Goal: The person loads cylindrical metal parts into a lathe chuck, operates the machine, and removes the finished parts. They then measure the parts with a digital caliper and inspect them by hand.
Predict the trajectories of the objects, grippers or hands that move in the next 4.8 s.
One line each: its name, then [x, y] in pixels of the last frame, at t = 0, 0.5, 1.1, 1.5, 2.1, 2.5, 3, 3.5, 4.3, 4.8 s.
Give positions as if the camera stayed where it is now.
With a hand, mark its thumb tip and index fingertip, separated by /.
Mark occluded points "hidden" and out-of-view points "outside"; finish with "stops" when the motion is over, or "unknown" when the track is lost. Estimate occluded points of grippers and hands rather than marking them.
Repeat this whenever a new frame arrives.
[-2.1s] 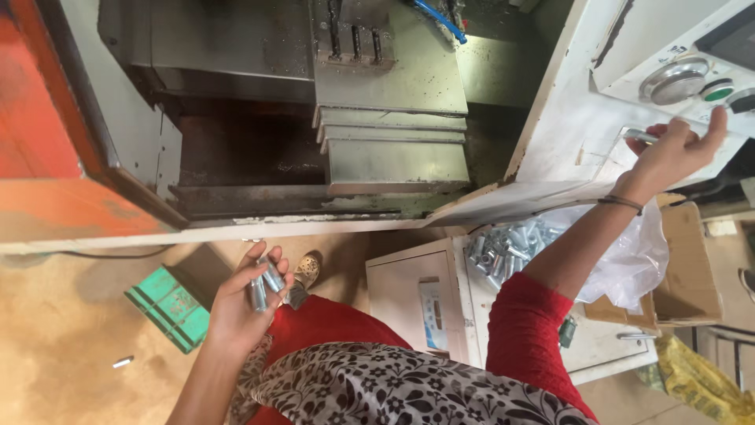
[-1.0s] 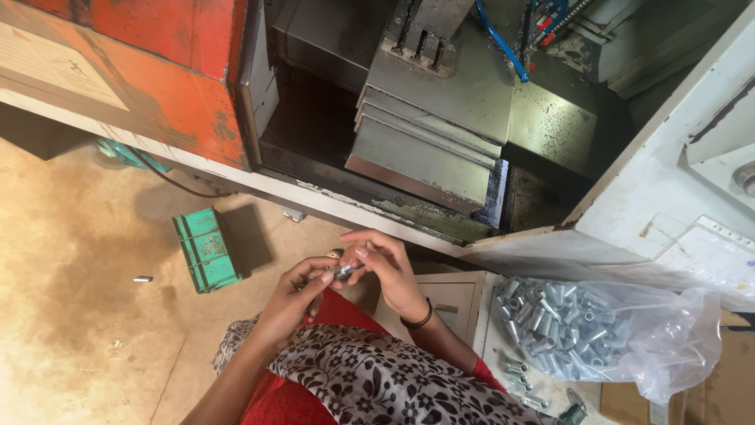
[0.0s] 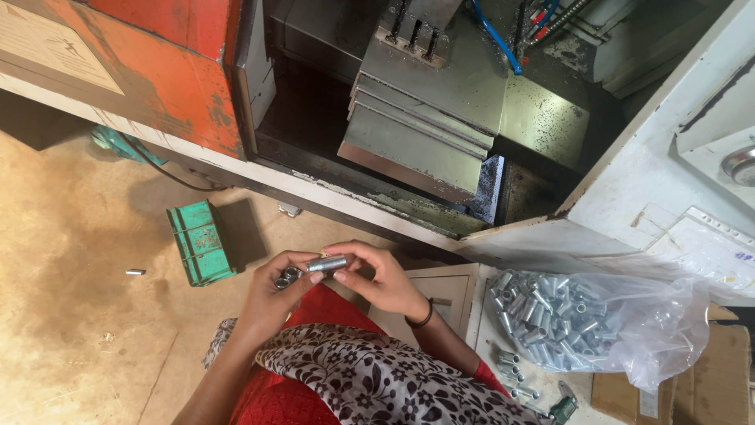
silver metal sleeve: [328, 263] [331, 270] [331, 270] [336, 268] [363, 235] [378, 243] hidden hidden hidden hidden
silver metal sleeve: hidden hidden hidden hidden [303, 255] [311, 248] [344, 257] [325, 255] [344, 255] [354, 215]
silver metal sleeve: hidden hidden hidden hidden [290, 285] [297, 277] [323, 283] [310, 290] hidden hidden
silver metal sleeve: [287, 277] [286, 284] [285, 284] [285, 276] [284, 264] [289, 256] hidden hidden hidden [321, 231]
left hand: [317, 277]/[318, 262] [313, 277]/[320, 268] [311, 277]/[321, 267] [312, 275]/[321, 262] [308, 259]/[302, 228] [314, 246]/[311, 227] [336, 243]/[349, 242] [312, 243]/[328, 241] [339, 246]/[340, 242] [357, 217]/[366, 193]
right hand: [337, 276]/[327, 253] [336, 280]/[326, 259] [338, 279]/[326, 259] [343, 276]/[337, 256] [354, 246]/[362, 224] [369, 252]/[378, 231] [475, 345]/[480, 343] [499, 364]/[510, 355] [432, 287]/[432, 272] [352, 239]/[359, 207]

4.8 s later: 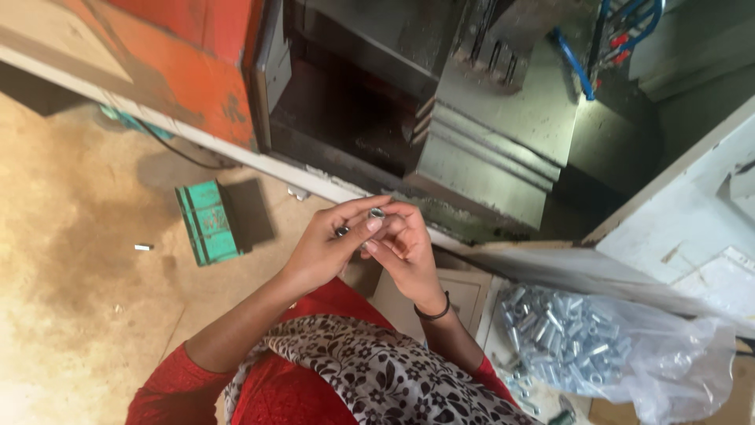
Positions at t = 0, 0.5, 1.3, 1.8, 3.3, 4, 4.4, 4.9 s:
silver metal sleeve: [375, 217] [474, 137] outside outside outside outside outside hidden
silver metal sleeve: hidden [379, 44] outside hidden hidden hidden hidden hidden
left hand: [379, 220]/[389, 196] outside outside [528, 16]/[517, 30] [511, 16]/[500, 31] [509, 22]/[502, 37] outside [322, 124]/[309, 158]
right hand: [372, 242]/[381, 209] [490, 140]/[463, 129] [437, 22]/[447, 5] outside outside outside outside outside

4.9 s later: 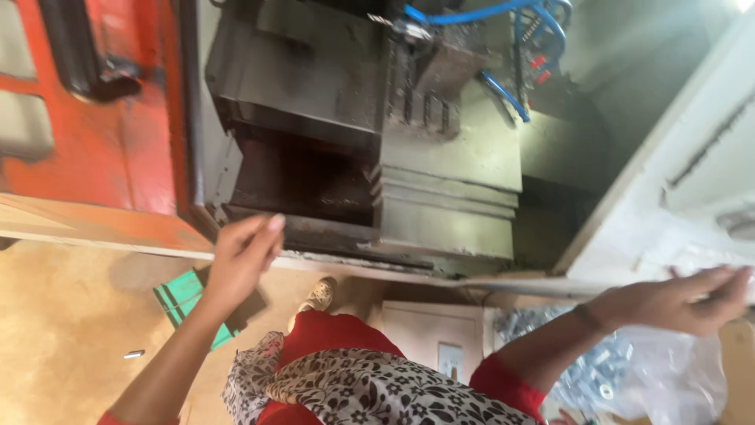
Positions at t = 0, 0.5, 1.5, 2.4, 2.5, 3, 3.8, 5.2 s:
silver metal sleeve: hidden hidden [314, 319] [304, 320] [310, 322] [315, 317] [357, 262] hidden
left hand: [278, 220]/[273, 252] [248, 278]/[252, 307] [305, 324]/[307, 308] [294, 329]/[292, 320] [300, 333]/[296, 322] [300, 334]/[299, 313] [263, 307]/[276, 308] [291, 300]/[291, 286]
right hand: [722, 274]/[738, 267] [754, 234]/outside [324, 303]/[316, 309] [317, 329]/[306, 310] [315, 334]/[304, 314] [322, 328]/[316, 307] [351, 274]/[355, 256] [512, 397]/[524, 386]

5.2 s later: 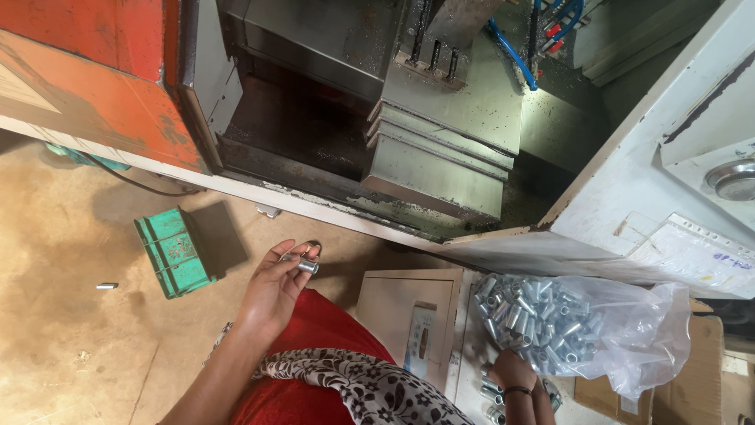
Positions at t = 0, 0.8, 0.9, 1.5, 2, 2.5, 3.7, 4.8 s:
silver metal sleeve: [306, 266] [355, 225] [356, 221] outside outside outside outside outside
left hand: [291, 259]/[292, 244] [359, 229]/[365, 210] [368, 224]/[373, 206] [396, 79]/[371, 67] [412, 43]/[387, 11] [402, 55]/[389, 25] [391, 78]/[384, 51] [409, 33]/outside
right hand: [491, 370]/[503, 362] [369, 251]/[375, 217] [361, 230]/[369, 203] [358, 104]/[365, 94] outside outside outside outside

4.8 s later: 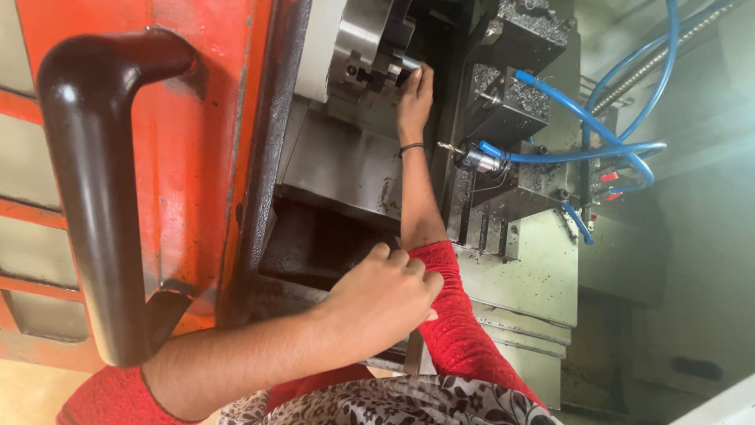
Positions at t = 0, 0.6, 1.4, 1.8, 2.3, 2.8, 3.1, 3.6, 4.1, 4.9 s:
silver metal sleeve: [409, 63] [417, 63] [421, 55] [420, 62] [418, 65] [392, 135] hidden hidden hidden hidden
left hand: [427, 319]/[409, 290] [421, 339]/[410, 309] [417, 348]/[410, 317] [411, 346]/[408, 318] [406, 338]/[399, 304] [392, 382]/[390, 324] outside outside outside outside
right hand: [419, 68]/[415, 61] [425, 67]/[429, 57] [430, 59]/[420, 66] [425, 66]/[423, 60] [418, 74]/[422, 64] [407, 338]/[381, 344] outside outside outside outside

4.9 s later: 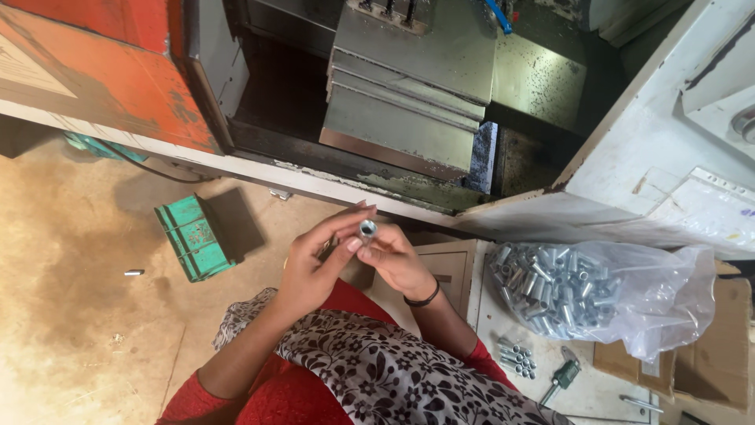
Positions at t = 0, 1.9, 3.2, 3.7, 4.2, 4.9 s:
left hand: [356, 238]/[366, 209] [350, 251]/[351, 229] [336, 251]/[337, 233] [344, 250]/[346, 232] [355, 249]/[358, 231] [347, 260]/[351, 242]
right hand: [362, 251]/[346, 238] [636, 296]/[619, 287] [581, 258]/[583, 253] [554, 263]/[576, 255] [545, 268]/[555, 266] [550, 266]/[559, 261]

